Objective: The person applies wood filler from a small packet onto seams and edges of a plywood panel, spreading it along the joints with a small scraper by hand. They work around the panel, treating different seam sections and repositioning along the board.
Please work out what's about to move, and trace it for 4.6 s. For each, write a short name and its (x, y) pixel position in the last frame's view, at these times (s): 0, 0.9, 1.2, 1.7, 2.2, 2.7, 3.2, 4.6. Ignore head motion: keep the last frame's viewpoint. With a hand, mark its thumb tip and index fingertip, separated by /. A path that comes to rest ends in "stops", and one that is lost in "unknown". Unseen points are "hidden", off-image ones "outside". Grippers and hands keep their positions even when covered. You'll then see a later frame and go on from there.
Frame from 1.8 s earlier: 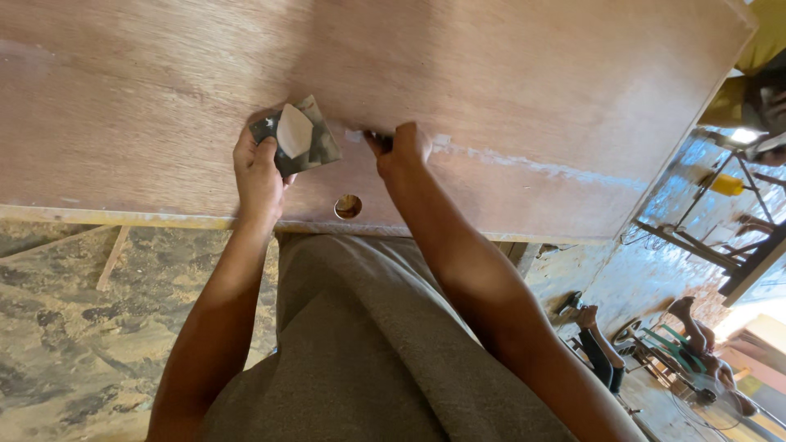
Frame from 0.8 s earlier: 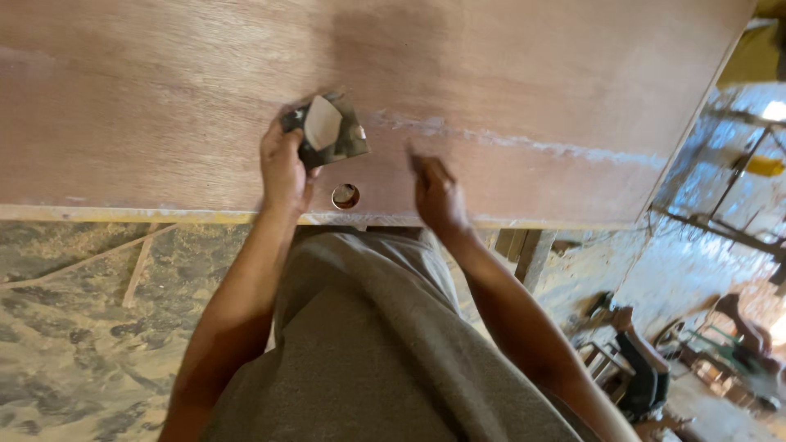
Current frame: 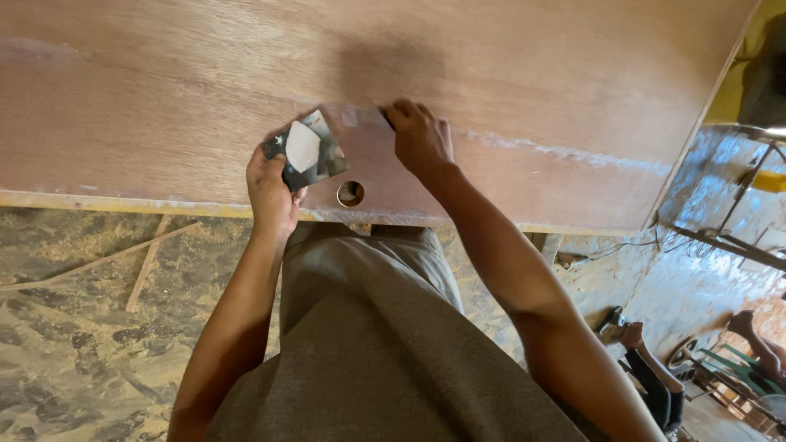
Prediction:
metal plate with white filler blob: (305, 150) (366, 161) (376, 191) (318, 254) (65, 382) outside outside outside
dark flat metal scraper: (388, 117) (408, 196) (455, 230) (397, 293) (199, 252) outside outside outside
left hand: (281, 154)/(288, 136) (345, 152)/(354, 148) (356, 187)/(367, 179) (287, 272)/(290, 255) (36, 410)/(31, 393) outside outside outside
right hand: (394, 132)/(380, 120) (419, 206)/(414, 203) (452, 243)/(460, 223) (397, 300)/(398, 287) (198, 256)/(199, 244) outside outside outside

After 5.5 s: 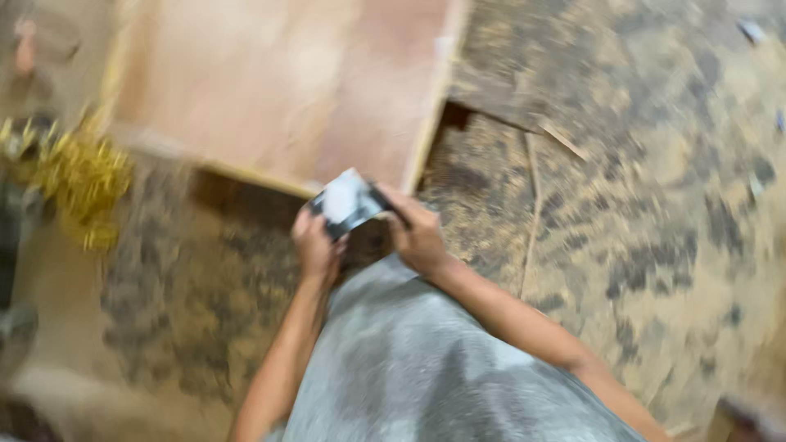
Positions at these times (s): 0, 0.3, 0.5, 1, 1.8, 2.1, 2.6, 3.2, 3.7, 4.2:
metal plate with white filler blob: (346, 203) (296, 211) (287, 240) (309, 241) (192, 203) (123, 190) (119, 184) (123, 165) (109, 145) (57, 160)
dark flat metal scraper: (388, 205) (344, 257) (350, 233) (330, 202) (168, 187) (96, 176) (95, 171) (101, 149) (88, 127) (32, 142)
plywood door panel: (282, 80) (282, 80) (282, 80) (282, 80) (282, 80) (254, 25) (273, 3) outside outside outside
left hand: (326, 214)/(327, 203) (277, 227)/(284, 215) (268, 247)/(276, 236) (287, 252)/(299, 244) (172, 216)/(180, 216) (105, 206)/(116, 206) (102, 198)/(113, 196) (105, 178)/(114, 176) (90, 158)/(99, 156) (39, 175)/(48, 169)
right hand: (390, 213)/(386, 188) (348, 259)/(336, 242) (352, 234)/(353, 219) (345, 211)/(338, 207) (331, 155)/(317, 158) (337, 153)/(327, 150) (347, 149)/(339, 145) (417, 191)/(415, 198) (282, 180)/(291, 195) (268, 173)/(233, 164)

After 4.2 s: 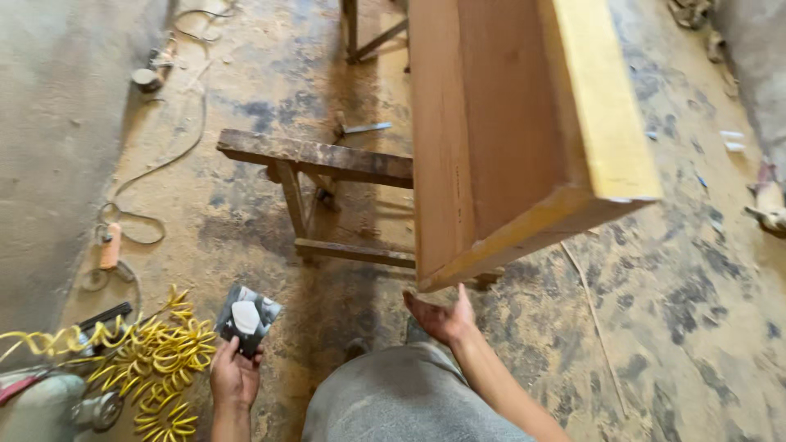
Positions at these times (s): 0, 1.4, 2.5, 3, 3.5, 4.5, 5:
metal plate with white filler blob: (248, 320) (268, 406) (285, 362) (321, 320) (428, 278) (333, 293) (319, 261)
dark flat metal scraper: (231, 308) (250, 394) (267, 358) (300, 310) (412, 256) (470, 246) (400, 242)
plywood door panel: (510, 123) (410, 184) (441, 154) (434, 149) (404, 175) stops
left hand: (234, 338)/(240, 331) (259, 421)/(263, 414) (277, 377)/(283, 372) (307, 339)/(316, 335) (407, 286)/(417, 289) (319, 304)/(327, 300) (300, 265)/(308, 265)
right hand: (459, 278)/(418, 282) (487, 271)/(468, 267) (507, 275)/(488, 272) (504, 280)/(493, 288) (450, 282)/(437, 280) (475, 246)/(474, 238) (404, 242)/(403, 240)

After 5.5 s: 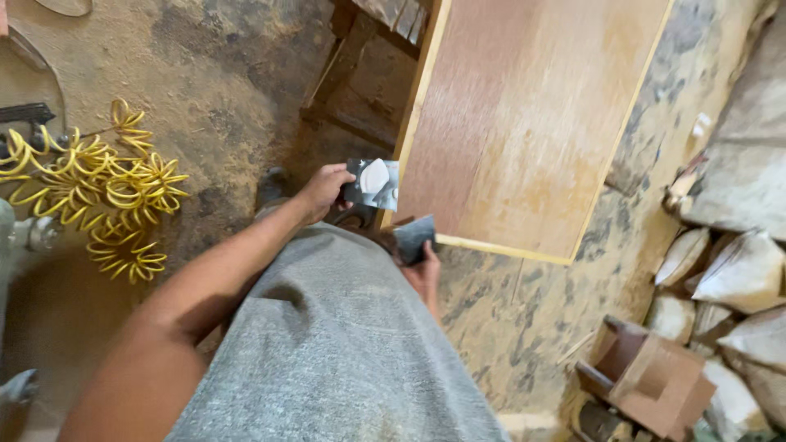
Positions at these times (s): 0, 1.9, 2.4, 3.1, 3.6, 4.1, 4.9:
metal plate with white filler blob: (372, 183) (356, 110) (338, 103) (293, 117) (261, 140) (368, 203) (378, 211)
dark flat metal scraper: (415, 239) hidden hidden (482, 223) (364, 202) (439, 259) (423, 264)
plywood door panel: (522, 117) hidden hidden (609, 210) (508, 165) (540, 193) (540, 193)
left hand: (351, 176)/(358, 181) (334, 106)/(344, 107) (317, 98)/(327, 100) (267, 112)/(272, 116) (233, 139)/(249, 136) (349, 195)/(360, 194) (353, 212)/(360, 208)

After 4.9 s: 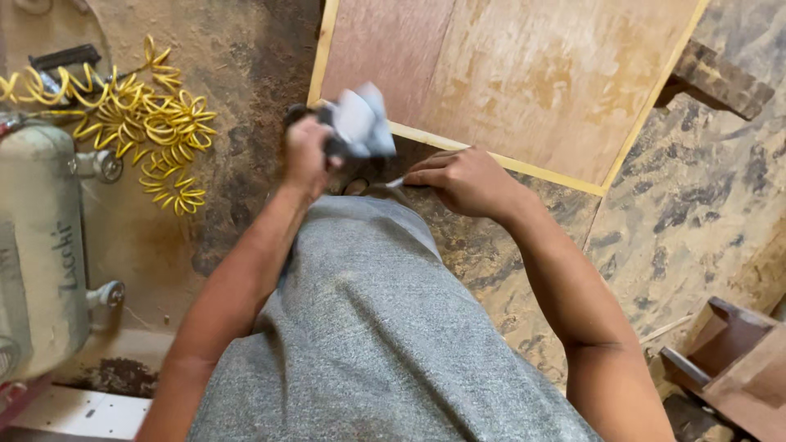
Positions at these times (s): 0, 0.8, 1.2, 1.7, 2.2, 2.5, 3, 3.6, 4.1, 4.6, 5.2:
metal plate with white filler blob: (356, 125) (361, 130) (391, 142) (395, 182) (394, 166) (398, 163) (404, 144) (419, 123) (421, 114) (382, 162) (387, 156)
dark flat metal scraper: (395, 187) (490, 111) (470, 62) (447, 63) (451, 66) (451, 53) (458, 39) (451, 102) (463, 128) (450, 29) outside
left hand: (324, 125)/(333, 120) (338, 135)/(351, 122) (375, 159)/(381, 150) (386, 203)/(385, 191) (383, 184)/(388, 173) (387, 178)/(393, 171) (391, 162)/(399, 155) (396, 131)/(407, 137) (394, 124)/(402, 132) (366, 177)/(374, 169) (371, 170)/(379, 164)
right hand: (432, 185)/(407, 177) (496, 112)/(498, 98) (483, 56)/(465, 57) (463, 63)/(439, 73) (464, 57)/(439, 69) (467, 52)/(441, 63) (468, 32)/(446, 43) (475, 72)/(441, 98) (484, 94)/(457, 128) (458, 18)/(438, 33) outside/(445, 2)

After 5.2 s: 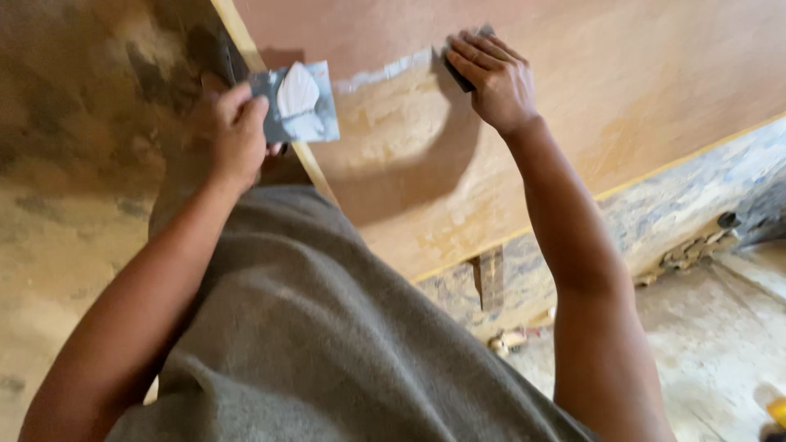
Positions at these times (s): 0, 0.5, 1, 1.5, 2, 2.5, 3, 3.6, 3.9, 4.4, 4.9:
metal plate with white filler blob: (295, 102) (292, 104) (300, 111) (299, 113) (274, 119) (268, 120) (267, 121) (248, 87) (155, 33) (166, 35) (157, 16)
dark flat metal scraper: (463, 61) (490, 60) (464, 33) (373, 93) (368, 82) (344, 112) (532, 57) (418, 83) (298, 100) (255, 96) (200, 59)
left hand: (266, 95)/(279, 99) (262, 103)/(275, 102) (272, 104)/(286, 108) (271, 106)/(288, 109) (246, 116)/(255, 123) (239, 118)/(249, 128) (239, 118)/(250, 129) (211, 76)/(223, 86) (117, 17)/(140, 27) (123, 14)/(146, 24) outside
right hand: (473, 65)/(453, 54) (493, 63)/(475, 51) (481, 60)/(465, 28) (398, 106)/(372, 81) (377, 99)/(352, 86) (359, 123)/(332, 101) (534, 50)/(537, 34) (425, 99)/(419, 76) (318, 118)/(313, 91) (269, 121)/(275, 87) (222, 106)/(202, 64)

